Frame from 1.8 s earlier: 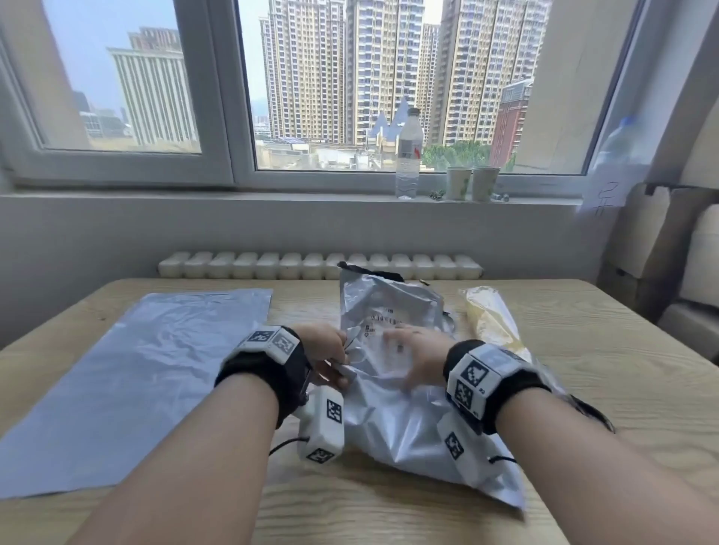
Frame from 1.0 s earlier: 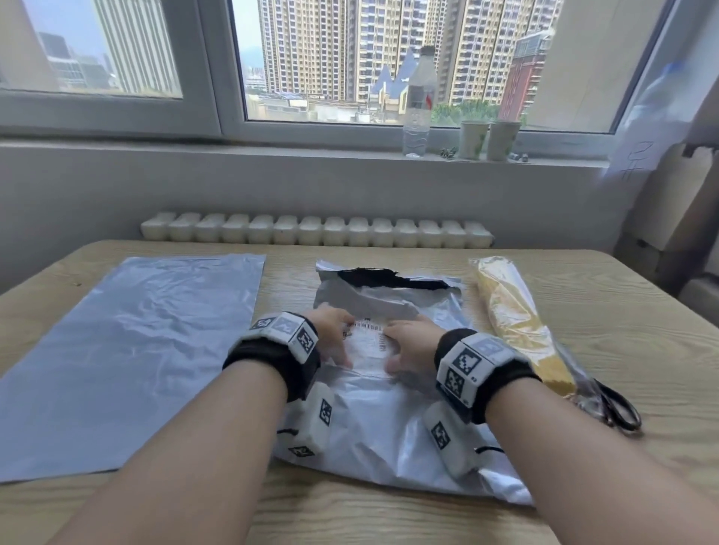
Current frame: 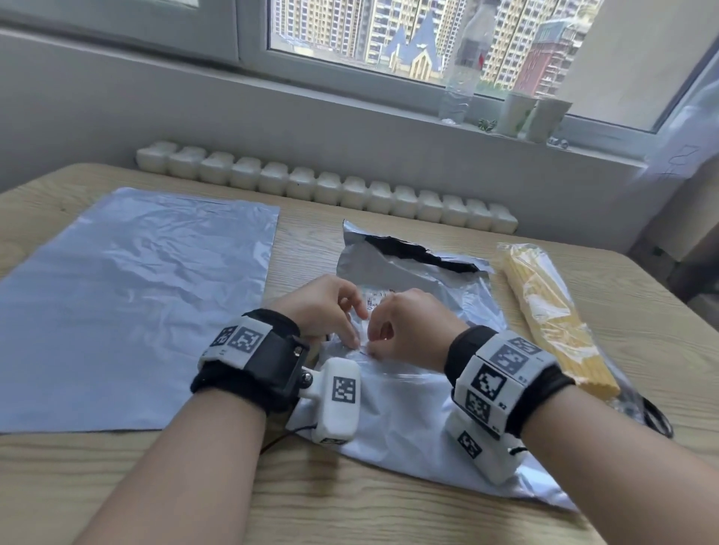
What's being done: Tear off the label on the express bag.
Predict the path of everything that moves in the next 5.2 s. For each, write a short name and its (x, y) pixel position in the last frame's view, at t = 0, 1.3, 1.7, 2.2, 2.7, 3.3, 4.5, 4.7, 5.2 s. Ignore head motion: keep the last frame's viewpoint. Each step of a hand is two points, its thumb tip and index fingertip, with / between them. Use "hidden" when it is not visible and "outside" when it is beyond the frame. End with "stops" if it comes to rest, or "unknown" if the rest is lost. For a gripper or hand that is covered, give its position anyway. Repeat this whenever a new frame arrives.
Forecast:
torn grey express bag: (407, 373) (414, 379) (415, 382) (412, 373) (413, 369) (414, 369) (419, 369) stops
white shipping label: (368, 315) (373, 299) (360, 301) (361, 318) (364, 312) (369, 315) (375, 314) stops
left hand: (358, 351)/(365, 322) (334, 320)/(344, 316) (348, 363)/(339, 342) (363, 367)/(352, 348) (363, 365)/(352, 346) (370, 362)/(346, 346) (374, 372)/(347, 349) (381, 366)/(347, 350) (392, 363)/(351, 345)
right hand: (365, 348)/(369, 347) (363, 345)/(365, 343) (366, 339)/(384, 345) (374, 340)/(376, 345) (371, 348)/(376, 345) (372, 351)/(391, 350) (402, 352)/(410, 352) (401, 350)/(408, 348) (404, 336)/(419, 344)

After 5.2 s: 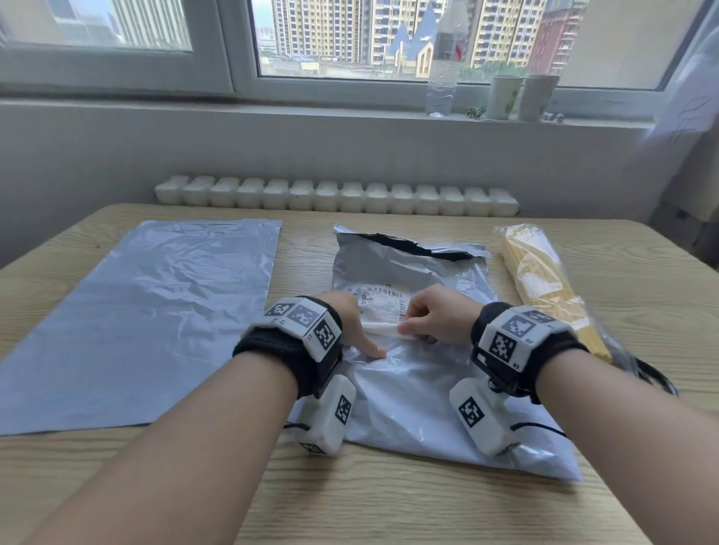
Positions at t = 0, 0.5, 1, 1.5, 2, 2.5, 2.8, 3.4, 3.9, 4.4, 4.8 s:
white shipping label: (381, 310) (372, 306) (370, 307) (378, 310) (382, 306) (380, 305) (368, 301) (380, 308) (380, 305) (388, 304) (389, 302)
left hand: (386, 352)/(345, 338) (361, 330)/(342, 321) (363, 345)/(343, 331) (365, 340)/(340, 328) (384, 343)/(349, 318) (382, 339)/(344, 331) (359, 329)/(341, 316) (361, 336)/(345, 323) (386, 327)/(347, 322) (383, 340)/(350, 322) (382, 339)/(349, 320)
right hand: (396, 326)/(411, 332) (374, 333)/(383, 331) (366, 320)/(376, 321) (366, 316)/(395, 318) (395, 324)/(408, 322) (380, 314)/(392, 319) (362, 316)/(376, 309) (374, 306)/(391, 300) (377, 320)/(403, 315) (393, 307)/(404, 307) (392, 302)/(403, 304)

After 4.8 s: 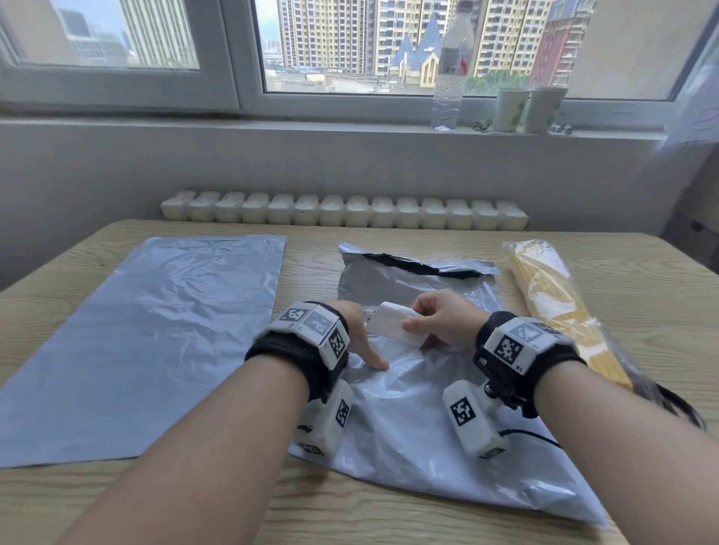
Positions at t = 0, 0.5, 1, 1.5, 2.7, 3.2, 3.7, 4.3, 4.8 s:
left hand: (389, 362)/(354, 341) (388, 365)/(353, 343) (400, 354)/(372, 347) (405, 368)/(372, 344) (369, 342)/(359, 329) (375, 326)/(355, 328) (373, 330)/(351, 325) stops
right hand: (399, 323)/(411, 325) (401, 318)/(411, 322) (399, 329)/(413, 330) (402, 308)/(406, 306) (384, 311)/(393, 308) (395, 308)/(399, 305) (397, 310)/(403, 307) (404, 309)/(407, 307) (418, 311)/(398, 301)

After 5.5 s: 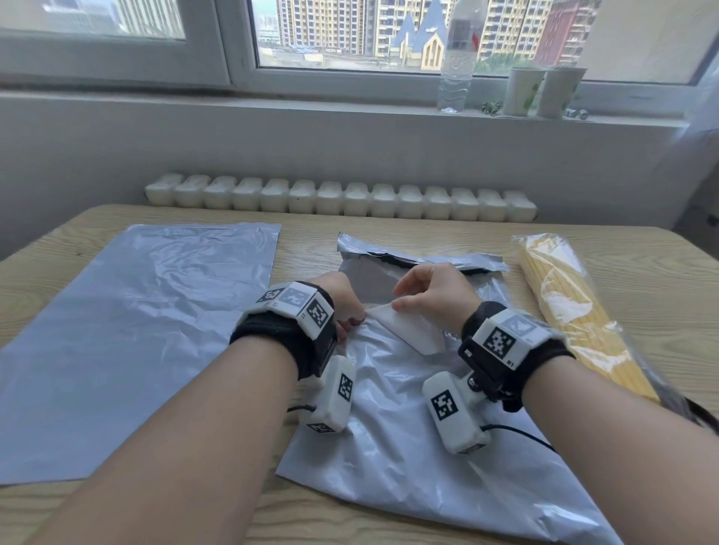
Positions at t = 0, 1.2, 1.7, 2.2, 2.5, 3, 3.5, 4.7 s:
left hand: (353, 319)/(351, 325) (349, 321)/(351, 322) (356, 319)/(353, 323) (362, 314)/(356, 323) (361, 314)/(354, 322) (364, 311)/(353, 319) (364, 312)/(352, 319) (402, 337)/(372, 328)
right hand: (388, 304)/(394, 295) (413, 307)/(406, 304) (393, 298)/(389, 309) (394, 300)/(404, 301) (400, 300)/(408, 301) (407, 300)/(412, 301) (415, 299)/(419, 300) (406, 298)/(426, 306)

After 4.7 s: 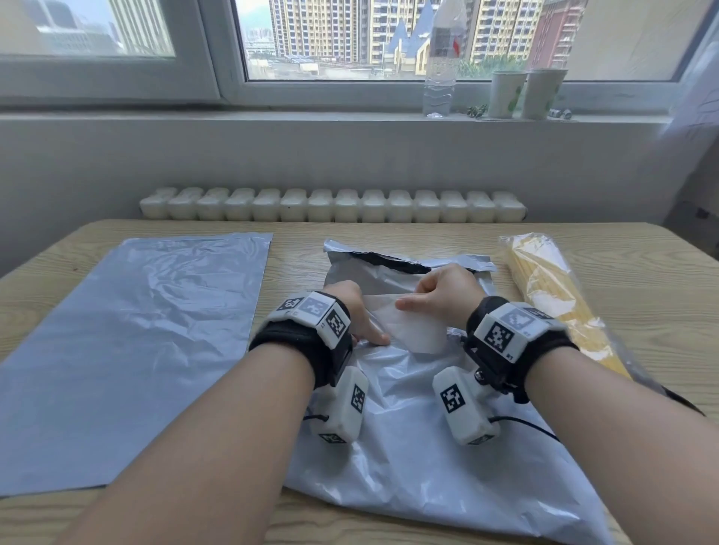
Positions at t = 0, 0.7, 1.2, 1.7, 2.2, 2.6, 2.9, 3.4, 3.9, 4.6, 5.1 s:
white shipping label: (404, 320) (404, 310) (404, 307) (407, 304) (408, 298) (405, 288) (403, 290) (406, 286) (408, 282) (414, 277) (426, 268)
right hand: (393, 301)/(413, 309) (412, 315)/(427, 308) (414, 305)/(424, 302) (420, 304)/(430, 302) (423, 295)/(434, 290) (425, 278)/(433, 276) (424, 277)/(433, 275) (427, 270)/(436, 270) (434, 265)/(439, 265) (445, 263)/(451, 266) (453, 253)/(462, 256)

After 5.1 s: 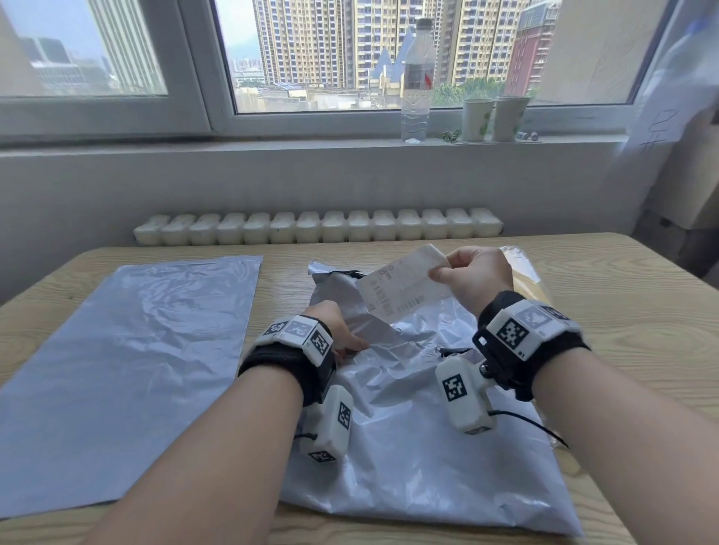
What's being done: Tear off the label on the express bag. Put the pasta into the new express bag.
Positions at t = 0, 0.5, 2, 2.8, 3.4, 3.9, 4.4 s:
torn grey express bag: (404, 391) (406, 386) (371, 309) (331, 308) stops
white shipping label: (404, 283) (429, 251) (473, 265) (458, 372) (471, 390) (464, 391) (457, 392)
new flat grey express bag: (133, 369) (133, 369) (133, 369) (133, 369) (133, 369) (133, 369) (114, 360)
left hand: (367, 346)/(344, 347) (368, 343)/(341, 344) (345, 274)/(343, 253) (430, 341)/(439, 342) (437, 387)/(444, 363) (259, 318)/(274, 325) (245, 393)/(214, 363)
right hand: (429, 268)/(437, 270) (449, 242)/(454, 245) (484, 278)/(482, 283) (467, 386)/(464, 374) (492, 378)/(468, 371) (353, 349)/(334, 358) (288, 392)/(283, 359)

